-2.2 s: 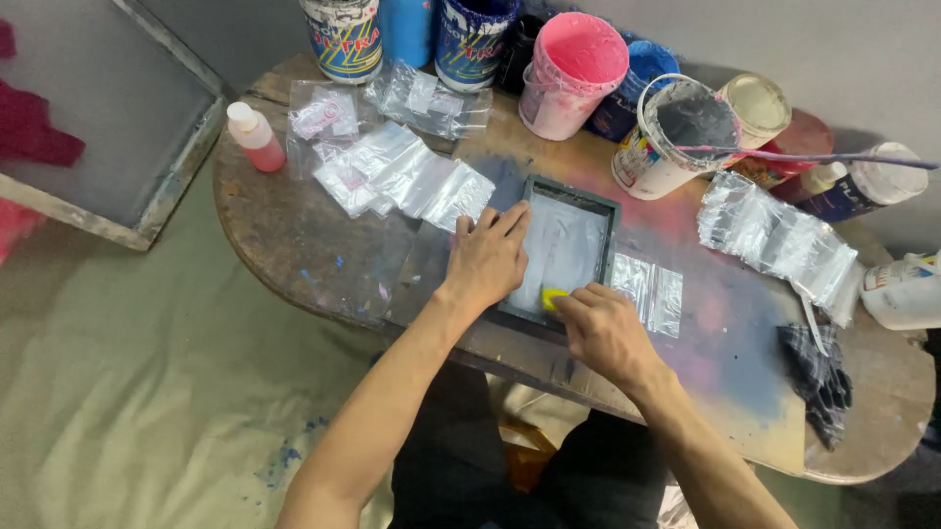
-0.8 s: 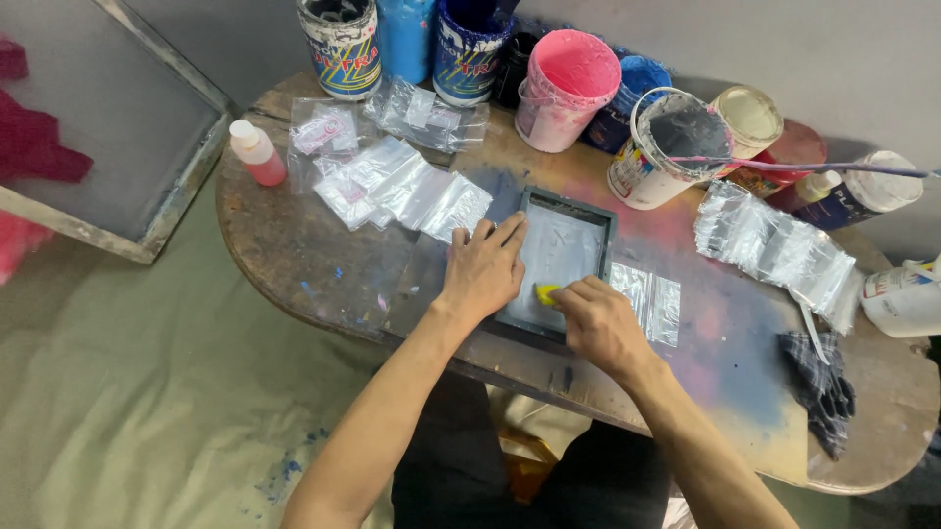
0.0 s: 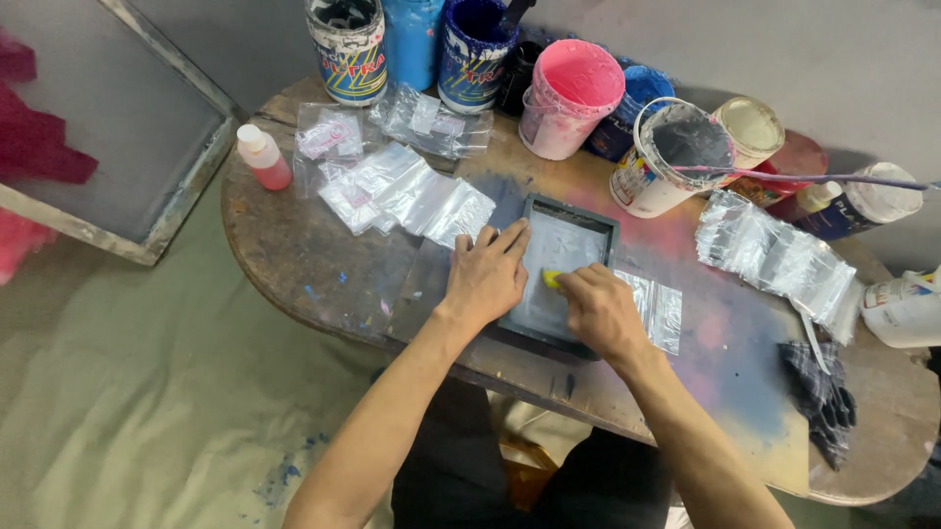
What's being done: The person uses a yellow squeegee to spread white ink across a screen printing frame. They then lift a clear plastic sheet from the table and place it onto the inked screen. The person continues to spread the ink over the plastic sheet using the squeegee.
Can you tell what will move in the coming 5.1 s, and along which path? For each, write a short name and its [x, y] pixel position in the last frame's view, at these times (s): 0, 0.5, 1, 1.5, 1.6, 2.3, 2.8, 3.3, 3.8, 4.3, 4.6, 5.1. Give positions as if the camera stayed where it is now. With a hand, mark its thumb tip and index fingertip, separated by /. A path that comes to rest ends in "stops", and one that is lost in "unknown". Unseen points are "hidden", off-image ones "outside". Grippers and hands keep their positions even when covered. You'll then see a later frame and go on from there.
yellow squeegee: [551, 278] [546, 305] [557, 249] [553, 249] [550, 274] [547, 307] [567, 234] [555, 268] [554, 307] [597, 290] stops
right hand: [567, 284]/[558, 286] [560, 314]/[551, 314] [568, 256]/[565, 256] [567, 253]/[560, 252] [561, 281]/[556, 282] [559, 317]/[552, 317] [579, 237]/[576, 231] [564, 273]/[560, 273] [568, 311]/[563, 306] [611, 286]/[619, 269] [605, 288]/[618, 270] [688, 320]/[693, 285]

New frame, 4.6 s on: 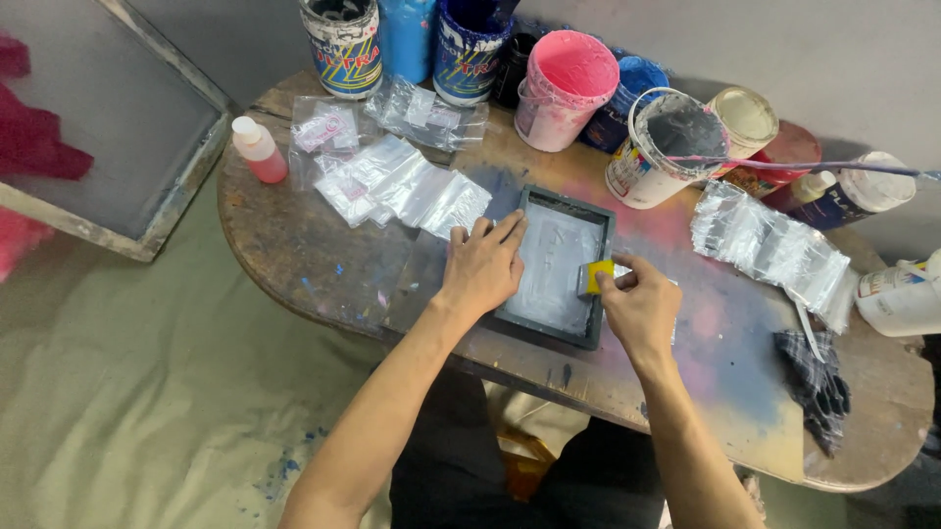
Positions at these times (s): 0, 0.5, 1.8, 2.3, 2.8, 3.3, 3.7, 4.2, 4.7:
yellow squeegee: [595, 278] [623, 277] stops
clear plastic sheet of joined bags: [622, 278] [622, 278] [661, 307] [658, 306] [655, 305] [653, 305] stops
left hand: [513, 254]/[525, 223] [511, 254]/[520, 225] [519, 237]/[511, 231] stops
right hand: [601, 277]/[614, 259] [684, 309]/[688, 273] [672, 330]/[684, 280] stops

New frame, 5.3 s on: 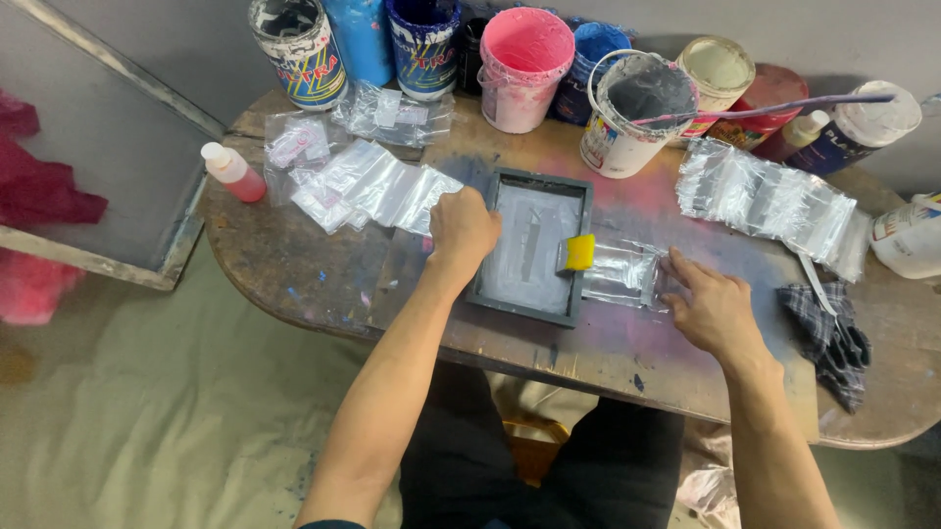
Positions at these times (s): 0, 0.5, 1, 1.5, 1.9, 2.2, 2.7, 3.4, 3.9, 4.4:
small black screen printing frame: [531, 247] [522, 240] [511, 236] [503, 235] [520, 240] [532, 242] stops
clear plastic sheet of joined bags: [625, 273] [623, 272] [631, 267] [635, 270] [649, 275] [661, 275] [652, 273] stops
left hand: [486, 215]/[476, 217] [476, 210]/[463, 205] [467, 207]/[453, 224] [458, 208]/[444, 223] [477, 210]/[463, 207] [492, 208]/[478, 202] [494, 208]/[480, 204] [494, 205]/[482, 207] stops
right hand: [667, 299]/[671, 250] [671, 299]/[675, 247] [718, 298]/[709, 248] [694, 302]/[701, 249] [712, 309]/[719, 253] [712, 305]/[731, 253] [717, 305]/[741, 266] [712, 305]/[742, 266] stops

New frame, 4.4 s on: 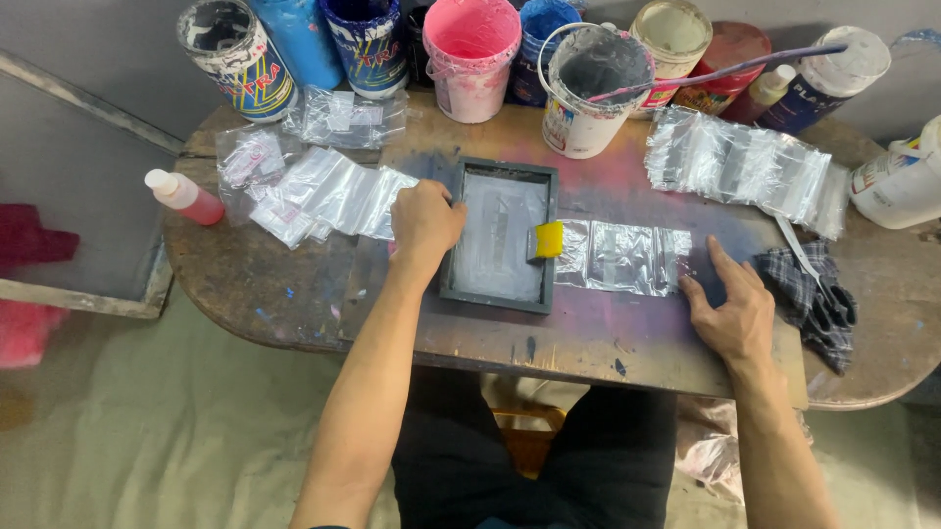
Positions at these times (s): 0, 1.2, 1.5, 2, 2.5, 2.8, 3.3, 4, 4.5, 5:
yellow squeegee: [545, 241] [545, 241] [545, 241] [512, 239] [461, 213] [447, 212] [445, 258] [427, 264] [417, 273] [432, 225]
left hand: [459, 205]/[450, 207] [454, 210]/[449, 223] [467, 200]/[455, 175] [453, 204]/[455, 189] stops
right hand: [686, 281]/[713, 239] [700, 265]/[725, 233] [592, 238]/[601, 221] [546, 240]/[562, 232] [515, 212]/[520, 205] [506, 213]/[507, 212] [510, 259]/[509, 267] [493, 264]/[492, 272] [492, 272]/[493, 279] [496, 225]/[499, 231]

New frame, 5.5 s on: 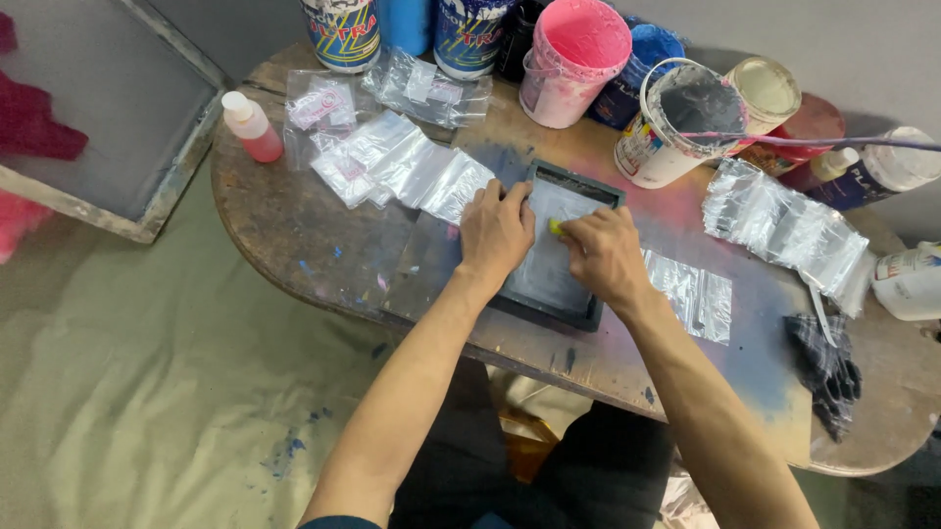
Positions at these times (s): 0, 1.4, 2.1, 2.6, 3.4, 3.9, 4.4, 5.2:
yellow squeegee: [556, 226] [551, 266] [569, 202] [548, 267] [554, 281] [545, 282] [578, 240] [575, 228]
right hand: [565, 235]/[563, 232] [557, 275]/[552, 282] [579, 206]/[581, 206] [555, 275]/[556, 284] [564, 283]/[565, 285] [564, 280]/[552, 290] [598, 237]/[588, 242] [585, 230]/[580, 225]

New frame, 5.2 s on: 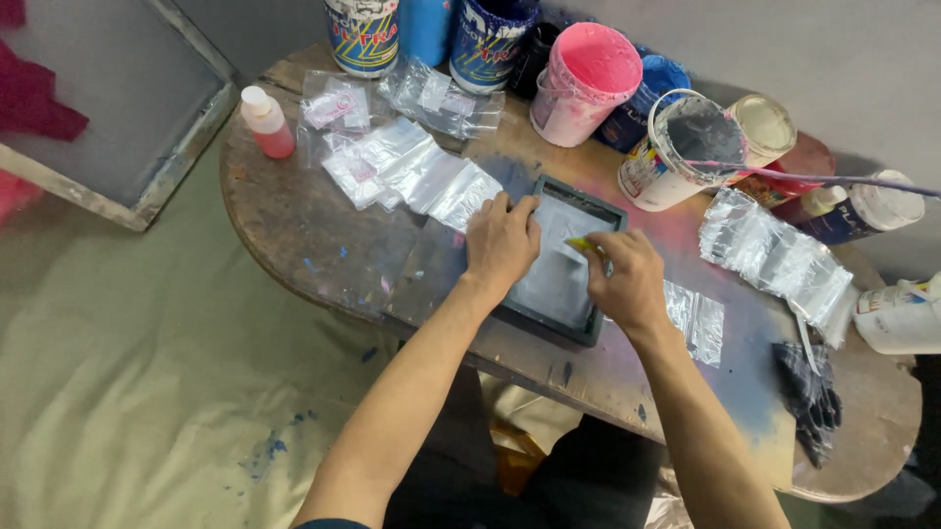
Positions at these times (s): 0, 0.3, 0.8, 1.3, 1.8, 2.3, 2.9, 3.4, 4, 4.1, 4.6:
yellow squeegee: [579, 244] [567, 225] [543, 284] [562, 294] [602, 278] [603, 272] stops
clear plastic sheet of joined bags: [690, 320] [690, 320] [690, 320] [690, 320] [690, 320] [690, 320] [690, 320] [690, 320] [721, 322] stops
right hand: [589, 246]/[585, 241] [577, 229]/[571, 224] [554, 290]/[547, 290] [572, 294]/[569, 287] [612, 277]/[620, 271] [621, 260]/[628, 260] [729, 307]/[727, 324] [671, 322]/[690, 275] [632, 317]/[643, 260] stops

